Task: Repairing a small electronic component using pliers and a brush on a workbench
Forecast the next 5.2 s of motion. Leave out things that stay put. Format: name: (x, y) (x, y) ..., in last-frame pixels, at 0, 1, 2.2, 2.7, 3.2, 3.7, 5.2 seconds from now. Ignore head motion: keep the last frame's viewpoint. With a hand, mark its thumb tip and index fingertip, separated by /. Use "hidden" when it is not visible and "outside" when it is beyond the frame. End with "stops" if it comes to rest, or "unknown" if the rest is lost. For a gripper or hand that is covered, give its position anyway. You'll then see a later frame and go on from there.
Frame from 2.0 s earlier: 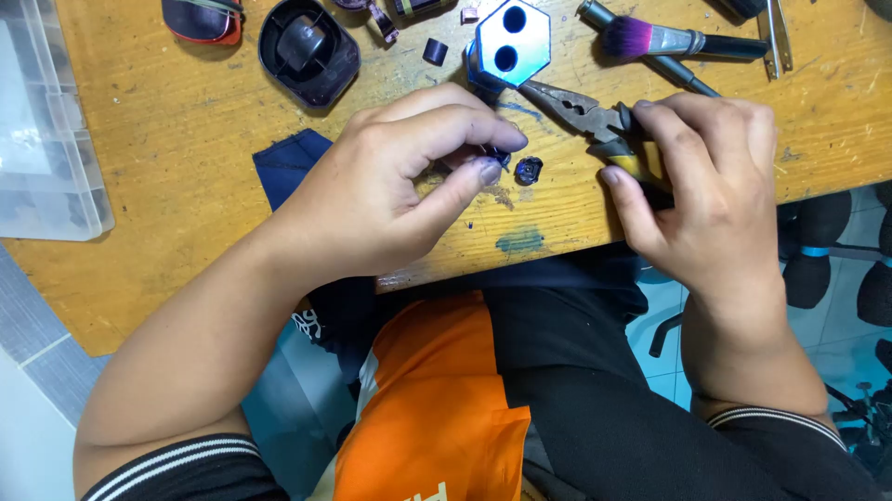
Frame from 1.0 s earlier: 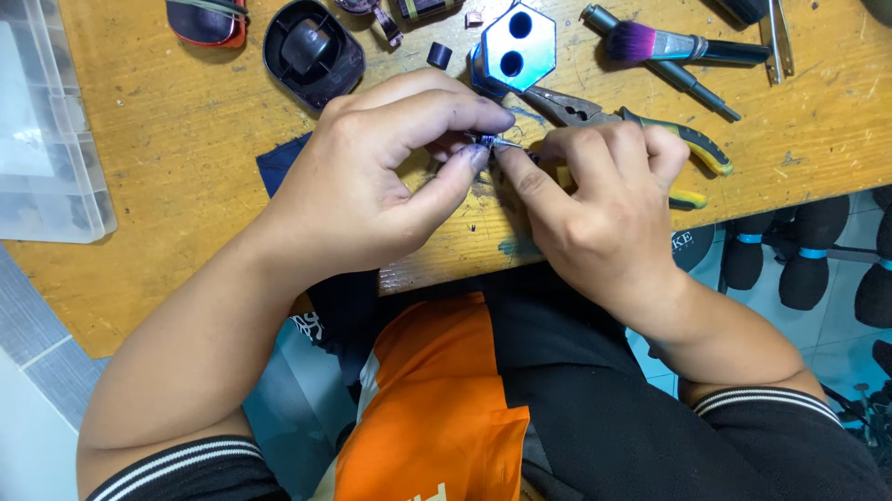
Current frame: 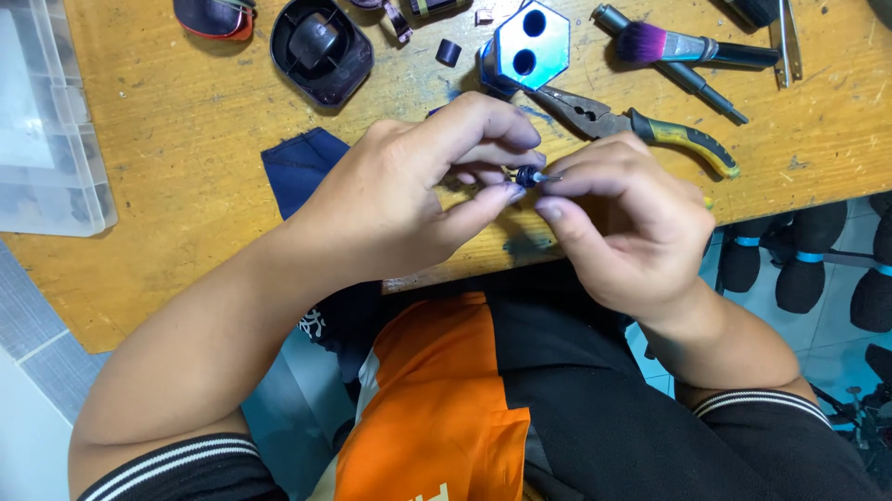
yellow-handled long-nose pliers: (622, 127) (622, 127) (599, 184) (550, 173) (591, 193) (610, 184) (652, 128)
small motor rotor with metal shaft: (527, 175) (510, 154) (524, 158) (527, 158) (530, 157) (531, 158) (517, 139)
left hand: (508, 195)/(525, 140) (491, 185)/(497, 150) (525, 178)/(525, 141) (520, 176)/(495, 183) (531, 177)/(525, 149) (533, 175)/(521, 152) (519, 174)/(535, 123)
right hand: (542, 202)/(552, 189) (527, 156)/(532, 148) (597, 244)/(649, 163) (544, 232)/(606, 161) (576, 257)/(652, 179) (586, 252)/(663, 172) (647, 172)/(712, 100)

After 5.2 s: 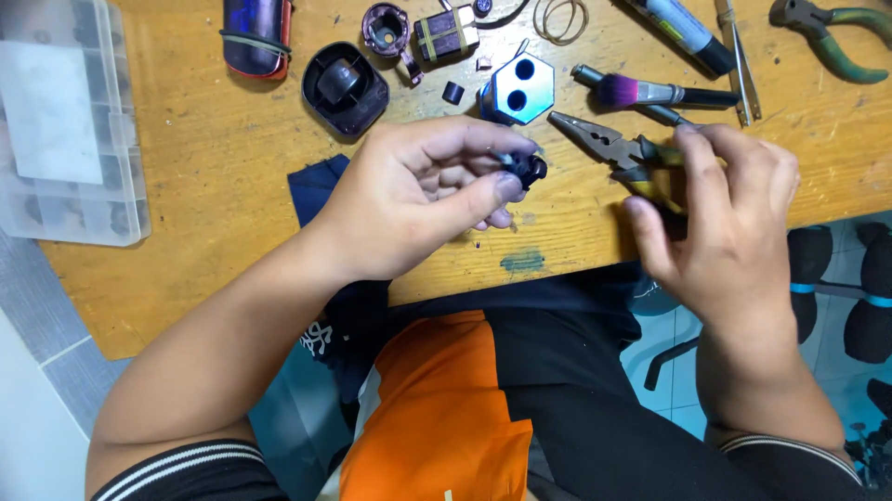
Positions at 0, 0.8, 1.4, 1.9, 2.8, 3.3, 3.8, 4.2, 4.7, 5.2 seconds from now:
yellow-handled long-nose pliers: (631, 157) (747, 127) stops
small motor rotor with metal shaft: (513, 163) (507, 140) (489, 132) (482, 107) (486, 113) (517, 72) (515, 92) (497, 96) (502, 104) hidden
small dark motor end cap: (534, 168) (562, 167) (528, 149) stops
blue motor housing: (450, 149) (450, 149) (450, 149) (450, 149) (453, 142) (455, 137) (462, 94) (472, 106) (477, 113) (502, 117)
left hand: (515, 192)/(529, 150) (502, 160)/(518, 123) (495, 161)/(493, 119) (482, 127)/(461, 104) (456, 127)/(461, 122) (456, 155)/(445, 132) (457, 111)/(451, 56) (469, 122)/(464, 68) (477, 130)/(469, 79) (465, 143)/(466, 93)
right hand: (630, 197)/(682, 135) (546, 176)/(579, 145) (537, 122)/(526, 89) (508, 120)/(503, 101) (509, 120)/(510, 101) (540, 67)/(544, 62) (541, 94)/(550, 84) (526, 103)/(530, 85) (519, 107)/(523, 98) (518, 111)/(525, 97)

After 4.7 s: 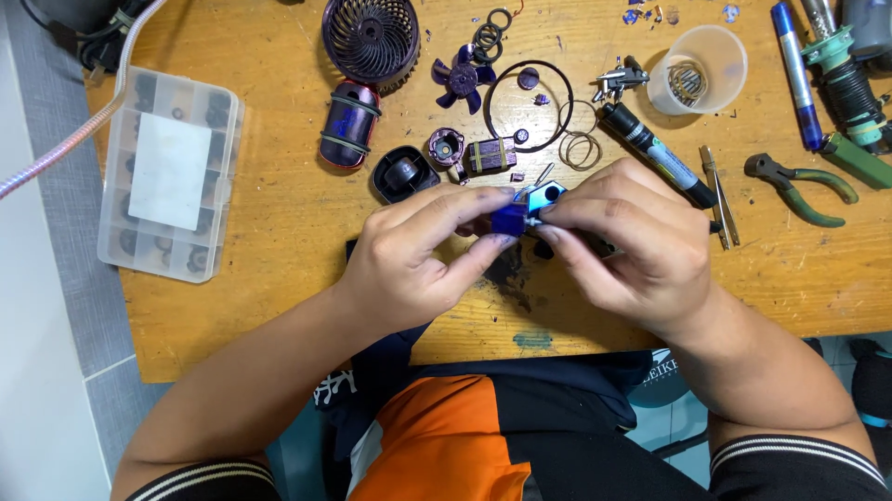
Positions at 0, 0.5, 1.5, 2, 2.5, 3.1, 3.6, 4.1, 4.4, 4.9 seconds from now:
small dark motor end cap: (544, 249) (544, 249) (548, 263) (540, 206) (542, 229) (537, 232) (527, 253) stops
blue motor housing: (509, 220) (527, 226) (507, 218) (506, 226) (511, 227) (514, 229) (513, 239) stops
left hand: (507, 233)/(507, 199) (497, 240)/(502, 206) (476, 217)/(477, 206) (483, 232)/(472, 228) (487, 233)/(481, 229) (488, 233)/(487, 228) (500, 236)/(505, 233) stops
right hand: (542, 224)/(546, 217) (541, 226)/(547, 217) (548, 280)/(551, 251) (539, 228)/(543, 182) (532, 251)/(539, 206) (521, 260)/(539, 212) (502, 274)/(534, 225) (505, 275)/(537, 232) (503, 272)/(541, 228) (505, 266)/(542, 225)

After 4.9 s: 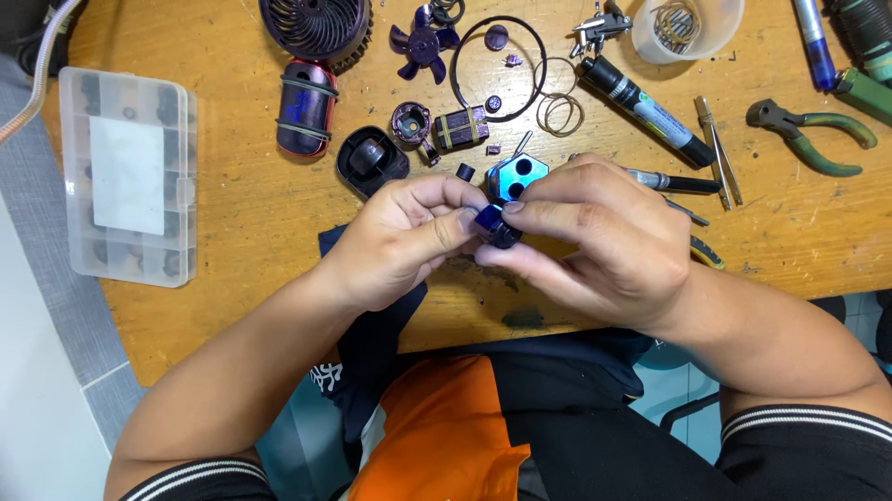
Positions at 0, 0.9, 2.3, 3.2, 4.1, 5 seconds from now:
small dark motor end cap: (505, 235) (506, 223) (505, 220) (501, 208) (505, 202) (514, 197)
blue motor housing: (489, 220) (491, 212) (489, 214) (479, 204) (476, 202) (447, 184)
left hand: (471, 221)/(484, 212) (472, 213)/(486, 204) (482, 240)/(468, 207) (474, 225)/(478, 174) (472, 226)/(467, 175) (449, 205)/(447, 169)
right hand: (474, 255)/(507, 208) (482, 250)/(510, 203) (482, 243)/(512, 214) (486, 229)/(504, 190) (484, 231)/(507, 170) (494, 211)/(505, 171)

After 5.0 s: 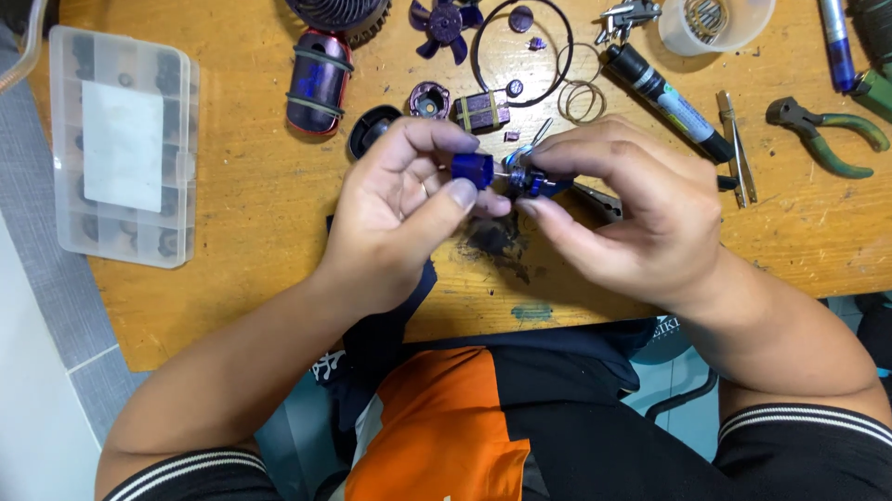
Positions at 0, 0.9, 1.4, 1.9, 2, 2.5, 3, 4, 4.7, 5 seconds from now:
yellow-handled long-nose pliers: (606, 207) (606, 207) (606, 207) (606, 207) (606, 207) (606, 207) (606, 207) (603, 267) (553, 265) (572, 267)
small motor rotor with metal shaft: (520, 178) (530, 226) (519, 237) hidden hidden hidden hidden (520, 237) stops
small dark motor end cap: (545, 185) (557, 240) (529, 237) hidden hidden hidden hidden (521, 241) stops
blue motor housing: (472, 170) (466, 219) (473, 208) (503, 224) (503, 224) (509, 227) (504, 219) hidden (450, 223) (449, 224)
left hand: (473, 192)/(473, 154) (504, 220)/(508, 215) (488, 224)/(502, 224) (507, 238)/(519, 225) (498, 236)/(517, 227) (502, 241)/(524, 229) (526, 245)/(531, 227) (505, 259)/(501, 200) (455, 240)/(424, 209) (452, 242)/(422, 212)
right hand: (523, 199)/(537, 158) (538, 256)/(572, 216) (523, 252)/(531, 215) (532, 253)/(537, 220) (532, 251)/(536, 223) (535, 247)/(536, 224) (530, 245)/(535, 224) (602, 301)/(647, 249) (550, 297)/(583, 240) (571, 306)/(612, 245)

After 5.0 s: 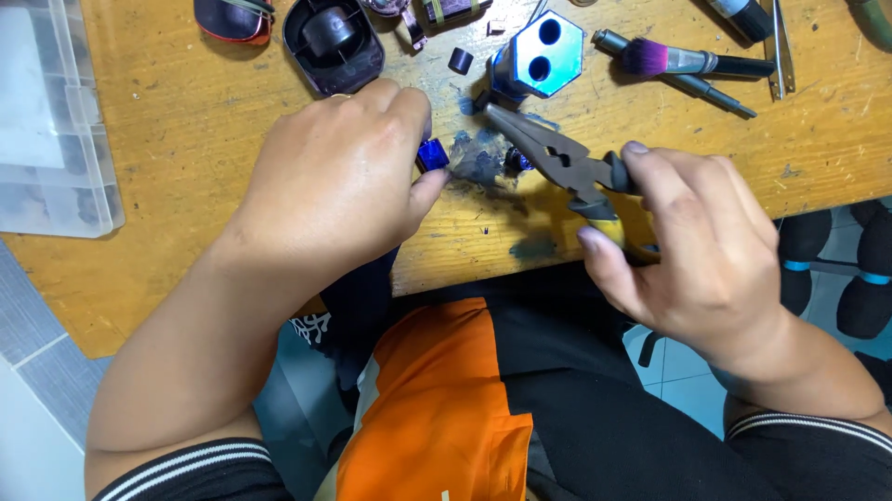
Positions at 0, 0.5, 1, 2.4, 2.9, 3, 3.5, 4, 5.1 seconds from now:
yellow-handled long-nose pliers: (594, 181) (580, 183) (601, 178) (733, 126) (733, 126) (733, 126) (733, 126) (733, 126) hidden
small motor rotor with metal shaft: (517, 160) (517, 160) (517, 160) (519, 156) (514, 152) (515, 151) (524, 148) (505, 87) (513, 98)
small dark motor end cap: (519, 164) (519, 164) (519, 164) (519, 164) (519, 164) (555, 147) hidden hidden hidden
blue motor housing: (431, 154) (432, 154) (430, 155) (438, 160) (438, 160) (438, 160) (438, 160) (438, 160) (479, 98)
left hand: (437, 176)/(396, 142) (437, 175)/(394, 141) (438, 176)/(395, 143) (497, 173)/(526, 137) (496, 170)/(518, 135) (494, 170)/(522, 134) (504, 166)/(522, 130) (480, 142)/(472, 44) (507, 148)/(505, 52)
right hand: (586, 236)/(634, 156) (572, 234)/(615, 155) (594, 230)/(643, 148) (543, 163)/(557, 135) (552, 157)/(567, 102) (549, 147)/(555, 116) (624, 119)/(583, 107) (546, 82)/(531, 73) (542, 119)/(545, 85)

